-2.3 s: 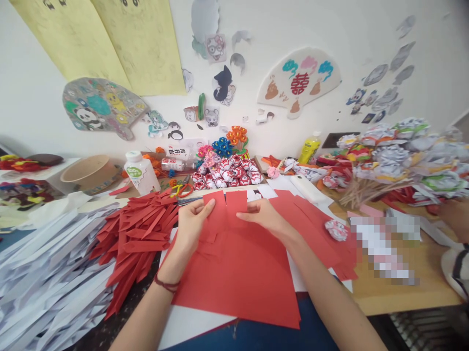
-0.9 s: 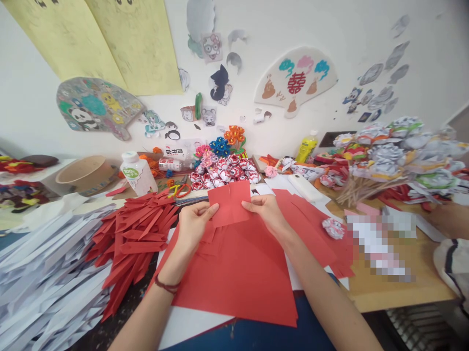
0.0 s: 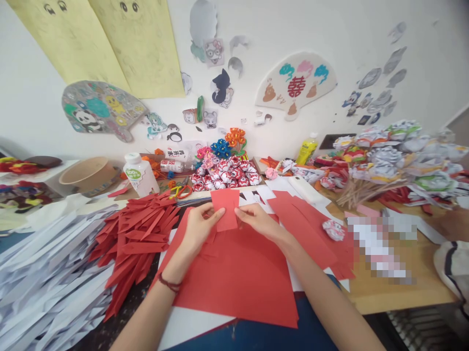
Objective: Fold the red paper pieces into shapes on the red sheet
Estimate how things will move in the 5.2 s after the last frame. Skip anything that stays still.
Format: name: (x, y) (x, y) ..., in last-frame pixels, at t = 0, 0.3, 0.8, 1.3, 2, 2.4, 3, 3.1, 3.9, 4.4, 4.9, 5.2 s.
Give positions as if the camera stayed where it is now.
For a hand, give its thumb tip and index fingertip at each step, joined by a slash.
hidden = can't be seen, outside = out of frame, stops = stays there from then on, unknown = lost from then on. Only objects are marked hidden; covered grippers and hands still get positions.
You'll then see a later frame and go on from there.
stack of small red paper rectangles: (226, 210) (204, 207) (212, 231) (218, 240) (218, 247) (219, 231) (220, 229) (217, 227) (215, 223) (222, 227) (224, 234) (224, 252)
left hand: (225, 209)/(224, 210) (206, 205)/(198, 215) (212, 223)/(207, 221) (219, 225)/(215, 220) (229, 232)/(210, 238) (222, 225)/(213, 229) (219, 224)/(218, 215) (211, 219)/(212, 214) (222, 221)/(218, 217) (225, 230)/(220, 234) (227, 239)/(224, 226) (235, 246)/(230, 242)
right hand: (236, 209)/(235, 225) (241, 203)/(236, 209) (232, 238)/(232, 242) (230, 244)/(237, 246) (229, 254)/(239, 244) (230, 235)/(237, 234) (236, 240)/(240, 237) (238, 239)/(243, 238) (241, 256)/(251, 257) (243, 259)/(256, 262) stops

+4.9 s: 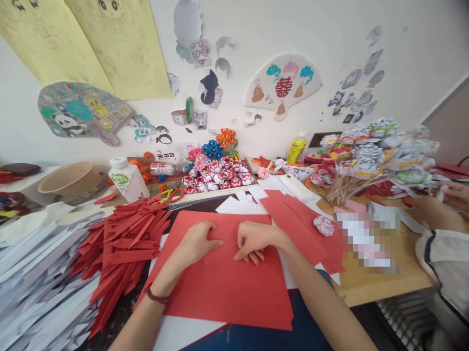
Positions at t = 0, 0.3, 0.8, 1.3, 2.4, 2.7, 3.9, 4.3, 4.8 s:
stack of small red paper rectangles: (218, 236) (218, 255) (216, 260) (203, 246) (196, 232) stops
small red paper piece: hidden hidden hidden (221, 254) (217, 210) (219, 218) (230, 242) (231, 238) (232, 244)
left hand: (220, 241)/(217, 229) (228, 248)/(223, 244) (228, 240)/(211, 242) (212, 227)/(205, 229) (206, 204)/(207, 200) (212, 207)/(211, 209) (212, 249)/(226, 237) (223, 265)/(232, 246) (223, 266)/(231, 244)
right hand: (236, 259)/(249, 263) (237, 260)/(249, 263) (237, 260)/(249, 263) (233, 257)/(250, 262) (223, 218)/(225, 225) (223, 216)/(226, 221) (241, 237)/(238, 241) (242, 233)/(236, 232) (247, 255)/(233, 240)

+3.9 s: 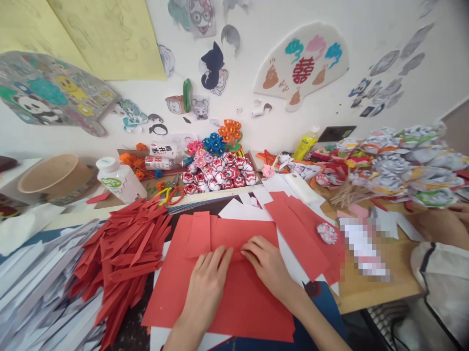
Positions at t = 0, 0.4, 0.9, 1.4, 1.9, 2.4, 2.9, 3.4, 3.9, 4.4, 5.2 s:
small red paper piece: (236, 256) (236, 251) (237, 258) (237, 257) (235, 262) (230, 262) (228, 262) (234, 262) (237, 260) (240, 260) (240, 255)
left hand: (218, 265)/(231, 250) (229, 282)/(237, 260) (228, 281)/(237, 258) (230, 281)/(237, 259) (224, 283)/(229, 261) (218, 285)/(220, 263) (218, 292)/(225, 265) (223, 287)/(229, 264) (224, 268)/(227, 250) (224, 273)/(233, 262) (230, 232)/(222, 238)
right hand: (246, 250)/(243, 255) (248, 246)/(242, 244) (253, 271)/(239, 255) (254, 270)/(238, 254) (252, 272)/(238, 255) (252, 277)/(234, 259) (237, 281)/(229, 263) (268, 270)/(248, 258) (263, 262)/(248, 247) (250, 255)/(243, 249) (242, 238)/(244, 247)

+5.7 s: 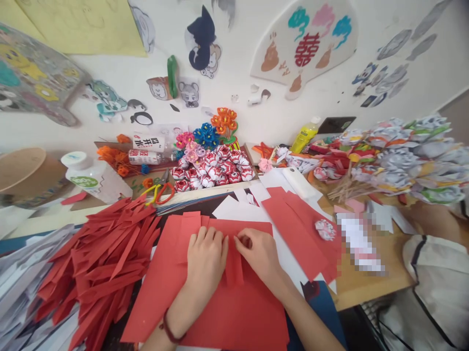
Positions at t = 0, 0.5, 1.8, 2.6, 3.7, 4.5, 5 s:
left hand: (223, 237)/(221, 247) (222, 244)/(227, 239) (217, 249)/(226, 239) (215, 253)/(226, 238) (215, 258)/(226, 239) (207, 269)/(221, 252) (218, 257)/(229, 237)
right hand: (238, 238)/(239, 244) (242, 238)/(234, 239) (240, 243)/(231, 244) (249, 246)/(232, 237) (239, 249)/(232, 244) stops

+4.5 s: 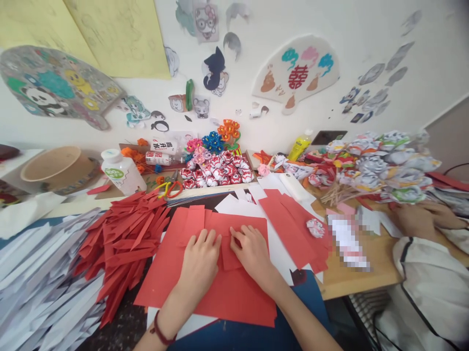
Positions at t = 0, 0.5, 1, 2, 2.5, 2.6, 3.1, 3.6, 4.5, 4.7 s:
left hand: (209, 250)/(221, 238) (219, 242)/(229, 226) (223, 228)/(221, 233) (218, 249)/(217, 258) (225, 237)/(223, 239) (227, 235)/(224, 239) (225, 235)/(229, 231) (221, 241)/(230, 231) stops
right hand: (236, 237)/(231, 229) (237, 237)/(232, 231) (241, 242)/(236, 235) (247, 256)/(248, 270) (240, 240)/(239, 236) (238, 234)/(236, 237) (242, 233)/(234, 232) (241, 235)/(233, 232) (242, 236)/(233, 236) (243, 235)/(235, 231)

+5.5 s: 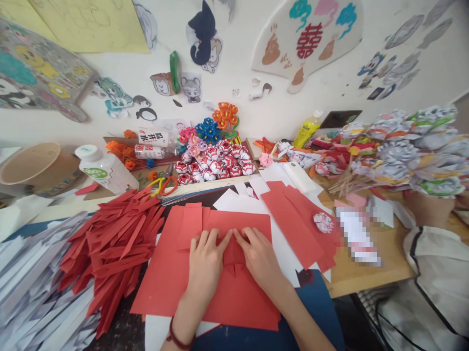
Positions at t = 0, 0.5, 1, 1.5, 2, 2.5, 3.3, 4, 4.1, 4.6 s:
left hand: (220, 244)/(231, 230) (215, 247)/(231, 231) (209, 252)/(227, 237) (228, 235)/(226, 245) (229, 237)/(228, 240) (218, 245)/(219, 246) (217, 243)/(227, 238) (215, 253)/(227, 242) (215, 253)/(226, 241) (214, 261)/(226, 243)
right hand: (244, 241)/(234, 231) (249, 246)/(237, 231) (248, 246)/(238, 234) (246, 248)/(238, 238) (241, 239)/(240, 244) (246, 242)/(245, 245) (242, 237)/(234, 234) (245, 241)/(242, 245) (246, 242)/(242, 247) (248, 251)/(237, 246)

